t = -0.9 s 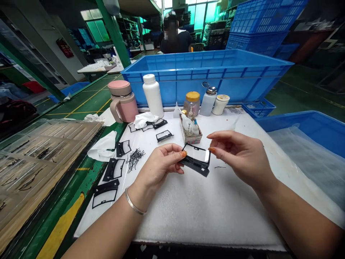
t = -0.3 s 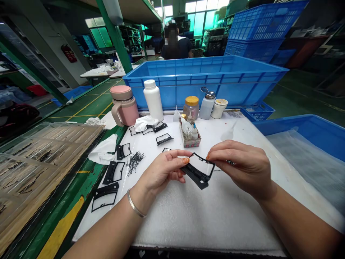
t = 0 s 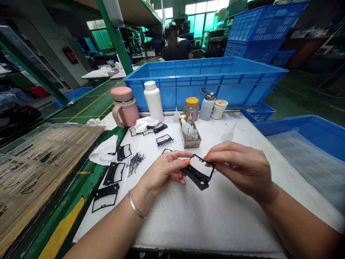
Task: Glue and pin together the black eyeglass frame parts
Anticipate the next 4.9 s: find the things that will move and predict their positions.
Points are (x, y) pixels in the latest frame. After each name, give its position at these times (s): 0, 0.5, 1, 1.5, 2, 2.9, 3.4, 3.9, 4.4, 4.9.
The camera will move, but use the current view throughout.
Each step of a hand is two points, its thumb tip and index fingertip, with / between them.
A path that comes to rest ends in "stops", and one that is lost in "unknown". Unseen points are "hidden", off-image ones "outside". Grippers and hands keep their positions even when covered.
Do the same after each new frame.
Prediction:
black eyeglass frame part: (198, 171) (197, 153) (194, 159) (177, 143) (162, 135) (177, 145) stops
left hand: (192, 160)/(194, 156) (181, 149)/(188, 152) (190, 159)/(189, 160) (178, 150)/(177, 150) (167, 146)/(167, 141) (181, 153)/(181, 150) (182, 155)/(182, 151) (180, 154)/(180, 150) stops
right hand: (211, 159)/(206, 161) (207, 155)/(208, 155) (203, 157)/(206, 161) (207, 143)/(208, 147) (188, 129)/(187, 131) (208, 141)/(203, 134) (208, 140)/(205, 135) (217, 137)/(214, 133) (216, 136)/(213, 133) (214, 138)/(211, 134)

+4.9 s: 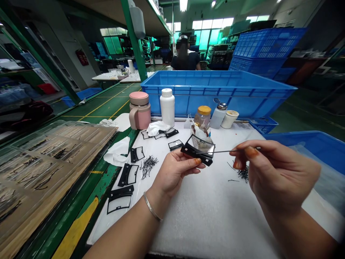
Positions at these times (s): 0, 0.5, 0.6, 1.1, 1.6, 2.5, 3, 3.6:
black eyeglass frame part: (198, 150) (195, 147) (185, 141) (179, 139) (185, 141) (194, 146) (188, 143) (184, 141)
thin metal glue applicator rod: (231, 151) (244, 148) (251, 142) (204, 132) (230, 142) (228, 144) (234, 134) hidden
left hand: (203, 159)/(201, 156) (200, 156)/(196, 153) (191, 150)/(186, 148) (185, 146)/(180, 144) (192, 150)/(187, 147) (199, 155)/(195, 152) (193, 151)/(189, 149) (190, 149)/(185, 146)
right hand: (244, 148)/(243, 144) (264, 143)/(262, 138) (273, 137)/(269, 135) (210, 136)/(207, 138) (247, 135)/(241, 135) (242, 141)/(235, 139) (252, 128)/(247, 129) (211, 137)/(209, 132)

